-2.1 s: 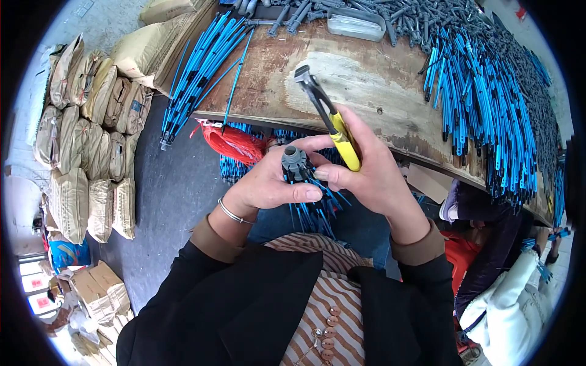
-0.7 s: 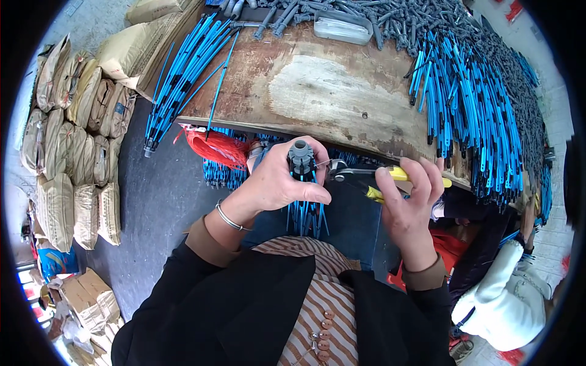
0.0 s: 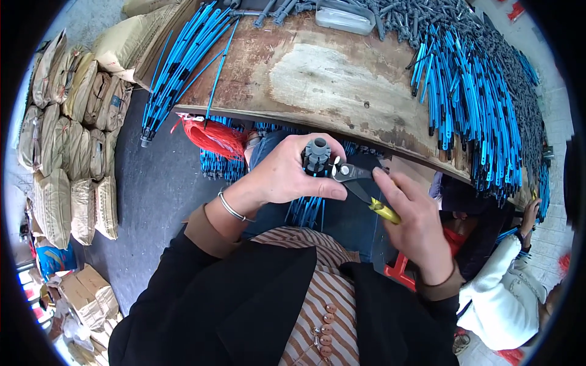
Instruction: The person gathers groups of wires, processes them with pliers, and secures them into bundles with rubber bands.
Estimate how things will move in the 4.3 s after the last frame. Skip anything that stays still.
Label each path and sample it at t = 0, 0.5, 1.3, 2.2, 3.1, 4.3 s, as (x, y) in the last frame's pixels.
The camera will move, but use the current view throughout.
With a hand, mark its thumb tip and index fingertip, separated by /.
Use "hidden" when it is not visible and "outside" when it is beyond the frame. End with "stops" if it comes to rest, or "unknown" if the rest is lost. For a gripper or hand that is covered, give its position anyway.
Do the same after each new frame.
yellow-handled pliers: (371, 189) (367, 208) (370, 239) (366, 211) (386, 94) (385, 106)
bundle of blue umbrella ribs: (311, 183) (324, 183) (338, 199) (340, 189) (291, 231) (338, 242)
left hand: (340, 202)/(340, 163) (345, 213)/(352, 180) (355, 226)/(364, 197) (362, 207)/(362, 186) (298, 219)/(302, 174) (318, 232)/(327, 217)
right hand: (388, 202)/(382, 171) (381, 235)/(370, 193) (390, 268)/(362, 237) (390, 230)/(386, 210) (403, 147)/(417, 131) (345, 247)/(347, 227)

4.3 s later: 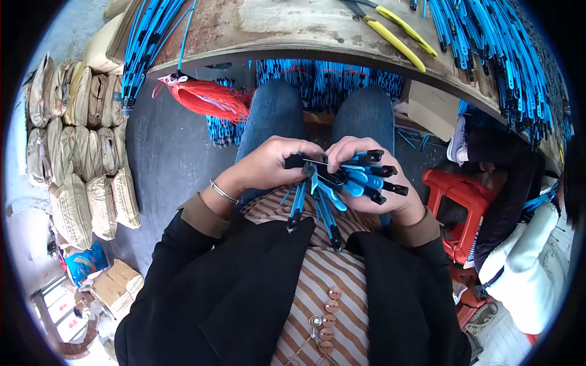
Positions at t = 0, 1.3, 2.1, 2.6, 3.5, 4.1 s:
bundle of blue umbrella ribs: (334, 183) (343, 140) (351, 131) (348, 138) (419, 89) (255, 154)
left hand: (308, 173)/(319, 151) (300, 126)/(290, 124) (330, 134)/(319, 133) (327, 134)/(321, 135) (411, 98)/(407, 90) (251, 153)/(263, 132)
right hand: (342, 190)/(338, 154) (361, 135)/(370, 81) (351, 107)/(378, 79) (341, 114)/(372, 83) (409, 87)/(422, 49) (369, 161)/(380, 47)

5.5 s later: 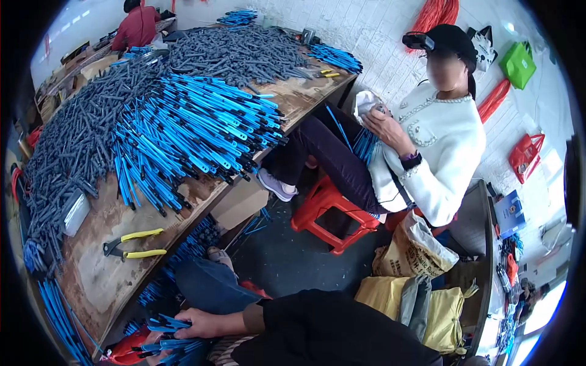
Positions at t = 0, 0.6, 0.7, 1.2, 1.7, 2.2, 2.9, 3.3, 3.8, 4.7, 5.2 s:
bundle of blue umbrella ribs: (171, 339) outside outside outside outside outside outside (170, 363) stops
left hand: (177, 317)/(171, 301) outside/(163, 357) outside/(160, 359) outside/(162, 361) outside outside/(171, 364) outside/(163, 365) outside/(164, 362) (163, 365)/(159, 358) (156, 361)/(153, 358) (166, 365)/(159, 361)
right hand: (178, 338)/(180, 334) (172, 362)/(170, 359) (170, 362)/(167, 358) (171, 357)/(172, 354) (160, 355)/(161, 355) (169, 360)/(174, 361) (172, 358)/(163, 352) (167, 355)/(165, 351) (175, 363)/(168, 353) (166, 358)/(154, 339) (173, 365)/(170, 359)

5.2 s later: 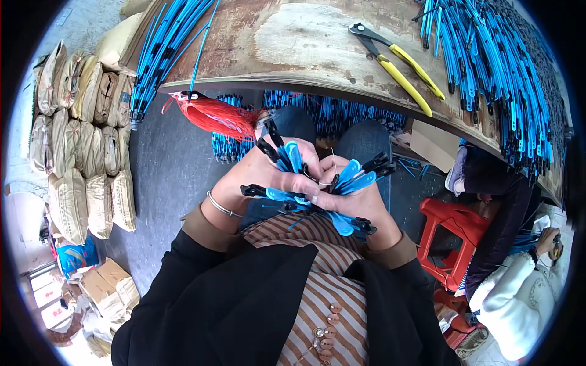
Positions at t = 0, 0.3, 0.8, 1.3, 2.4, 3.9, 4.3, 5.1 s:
bundle of blue umbrella ribs: (319, 188) (328, 180) (358, 160) (407, 116) (287, 204) (289, 175) (303, 165) (304, 156)
gray plastic notched tube: hidden hidden hidden hidden (276, 161) (291, 156) (303, 147) (307, 139)
left hand: (316, 192)/(313, 177) (323, 185)/(329, 159) outside outside (267, 165)/(276, 126) (279, 162)/(295, 144) (281, 155)/(301, 138) (270, 142)/(301, 125)
right hand: (310, 199)/(320, 187) (319, 193)/(326, 179) (355, 181)/(349, 162) (414, 124)/(402, 108) (300, 212)/(310, 205) (289, 181)/(300, 168) (300, 176)/(308, 159) (302, 168)/(324, 148)

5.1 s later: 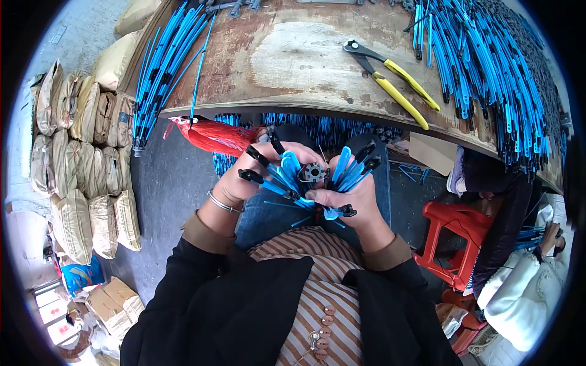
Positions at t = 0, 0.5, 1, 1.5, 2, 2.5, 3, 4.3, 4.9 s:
bundle of blue umbrella ribs: (311, 186) (326, 188) (341, 198) (351, 199) (353, 203) (334, 209) (324, 190) (328, 164) (331, 170)
gray plastic notched tube: (314, 173) (323, 176) (338, 181) (351, 184) (352, 191) (332, 198) (326, 177) (326, 160) (330, 167)
left hand: (279, 179)/(307, 158) (321, 190)/(322, 164) (335, 201)/(339, 175) (346, 195)/(352, 168) (348, 202)/(359, 177) (324, 196)/(351, 163) (306, 201)/(310, 179) (333, 175)/(326, 148) (337, 182)/(320, 155)
right hand: (309, 195)/(329, 174) (319, 195)/(332, 176) (350, 187)/(339, 183) (354, 201)/(363, 186) (355, 206)/(357, 179) (335, 212)/(330, 183) (321, 199)/(329, 154) (332, 175)/(334, 156) (335, 182)/(336, 160)

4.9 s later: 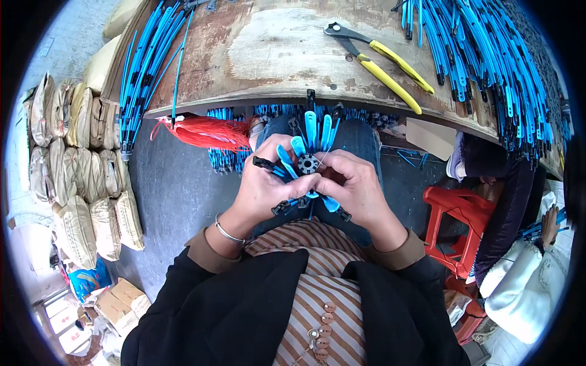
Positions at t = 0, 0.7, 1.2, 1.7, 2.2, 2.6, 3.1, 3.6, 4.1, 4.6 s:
yellow-handled pliers: (375, 58) (375, 58) (375, 58) (375, 58) (375, 58) (357, 48) (444, 157) (381, 186) (369, 177) (374, 204)
bundle of blue umbrella ribs: (309, 168) (310, 165) (313, 173) (317, 168) (351, 150) (358, 164) (275, 244) (281, 223) (290, 193) (307, 193)
gray plastic notched tube: (308, 165) (308, 162) (310, 170) (313, 166) (347, 151) (343, 161) (267, 252) (269, 223) (282, 191) (299, 193)
left hand: (315, 181)/(297, 152) (316, 177)/(303, 153) (320, 184)/(313, 160) (329, 178)/(323, 158) (370, 168)/(356, 148) (370, 181)/(364, 164) (292, 271)/(289, 261) (297, 246)/(292, 225) (306, 224)/(302, 186) (310, 228)/(314, 193)
right hand: (315, 181)/(315, 156) (313, 179)/(315, 155) (320, 183)/(320, 165) (325, 181)/(325, 167) (449, 112)/(450, 94) (446, 50)/(460, 16) (503, 244)/(494, 153) (385, 223)/(380, 215) (365, 210)/(344, 197) (380, 237)/(358, 213)

